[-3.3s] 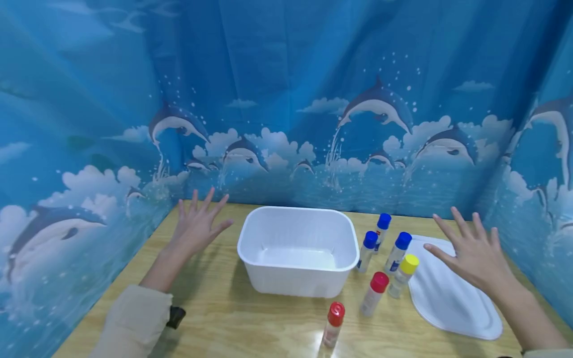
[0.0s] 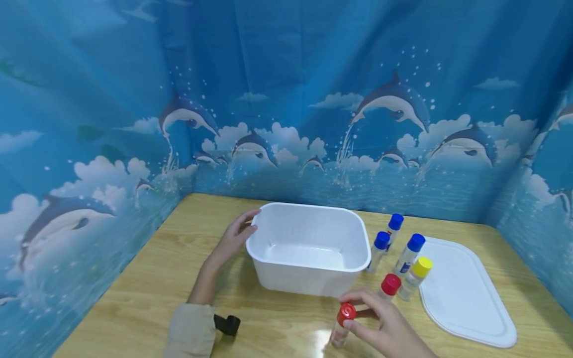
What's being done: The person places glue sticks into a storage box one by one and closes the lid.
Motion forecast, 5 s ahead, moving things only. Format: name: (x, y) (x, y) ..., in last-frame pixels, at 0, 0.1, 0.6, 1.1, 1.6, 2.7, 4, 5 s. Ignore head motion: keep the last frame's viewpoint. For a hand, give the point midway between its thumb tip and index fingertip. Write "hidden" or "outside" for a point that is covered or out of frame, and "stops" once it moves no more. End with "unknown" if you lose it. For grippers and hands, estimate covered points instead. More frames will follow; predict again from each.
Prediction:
glue stick with orange-red cap: (343, 325) (343, 325) (341, 325) (331, 305) (317, 279) (280, 222) (267, 244) (266, 252)
right hand: (340, 309) (341, 309) (341, 308) (332, 288) (318, 258) (277, 200) (262, 233) (260, 249)

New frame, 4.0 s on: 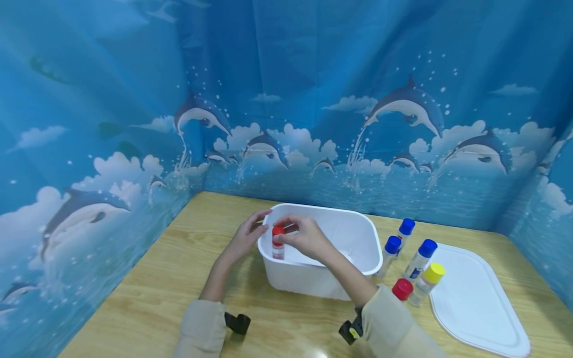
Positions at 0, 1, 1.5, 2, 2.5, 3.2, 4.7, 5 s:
right hand: (273, 233) (272, 249) (272, 247) (297, 234) (373, 247) (403, 279) (397, 282) (398, 284)

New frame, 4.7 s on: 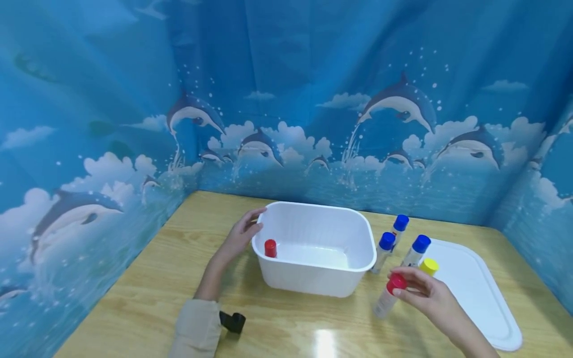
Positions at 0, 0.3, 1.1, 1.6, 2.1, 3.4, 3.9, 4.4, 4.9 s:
glue stick with crimson cap: (389, 295) (389, 296) (388, 278) (375, 263) (355, 244) (298, 236) (290, 241) (289, 245) (288, 249)
right hand: (390, 278) (392, 280) (392, 256) (380, 239) (360, 220) (296, 218) (285, 229) (283, 237) (282, 244)

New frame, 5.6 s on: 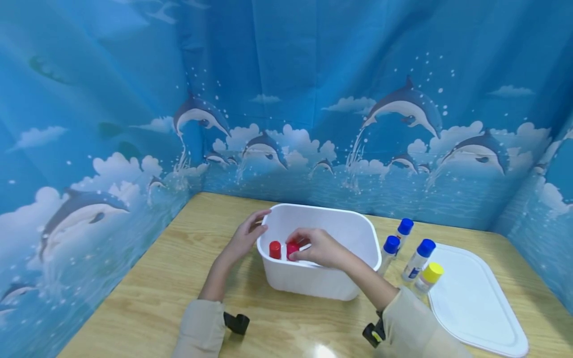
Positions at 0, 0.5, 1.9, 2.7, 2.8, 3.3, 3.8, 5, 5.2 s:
glue stick with yellow cap: (426, 281) (426, 281) (426, 281) (426, 281) (426, 281) (428, 282) (427, 283) (412, 251) (402, 245)
right hand: (287, 252) (286, 252) (389, 234) (436, 259) (434, 262) (432, 267) (432, 265) (422, 225) (413, 217)

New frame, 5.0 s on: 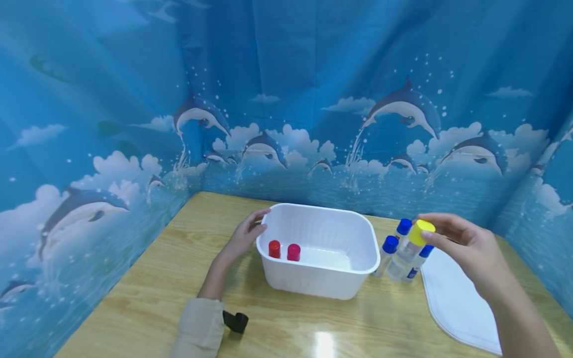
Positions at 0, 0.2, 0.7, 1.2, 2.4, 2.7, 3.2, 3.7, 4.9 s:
glue stick with yellow cap: (410, 250) (401, 243) (375, 230) (352, 223) (321, 243) (317, 248) (314, 253) stops
right hand: (420, 225) (411, 217) (383, 204) (358, 195) (318, 228) (314, 236) (310, 247) (310, 253) (321, 240)

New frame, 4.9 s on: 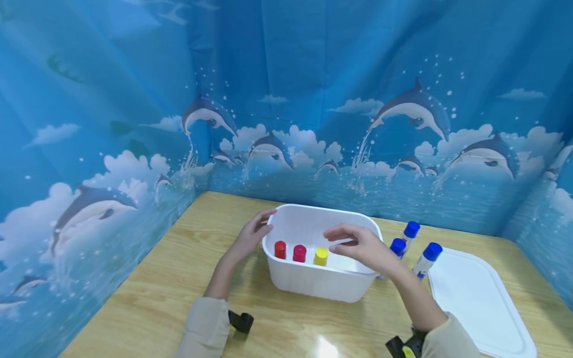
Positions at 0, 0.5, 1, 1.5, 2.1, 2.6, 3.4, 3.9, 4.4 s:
glue stick with blue cap: (397, 250) (397, 250) (397, 250) (393, 259) (394, 259) (403, 250) (409, 228) (389, 223) (366, 230)
right hand: (327, 242) (390, 221) (400, 236) (397, 239) (399, 238) (413, 229) (417, 203) (396, 196) (369, 204)

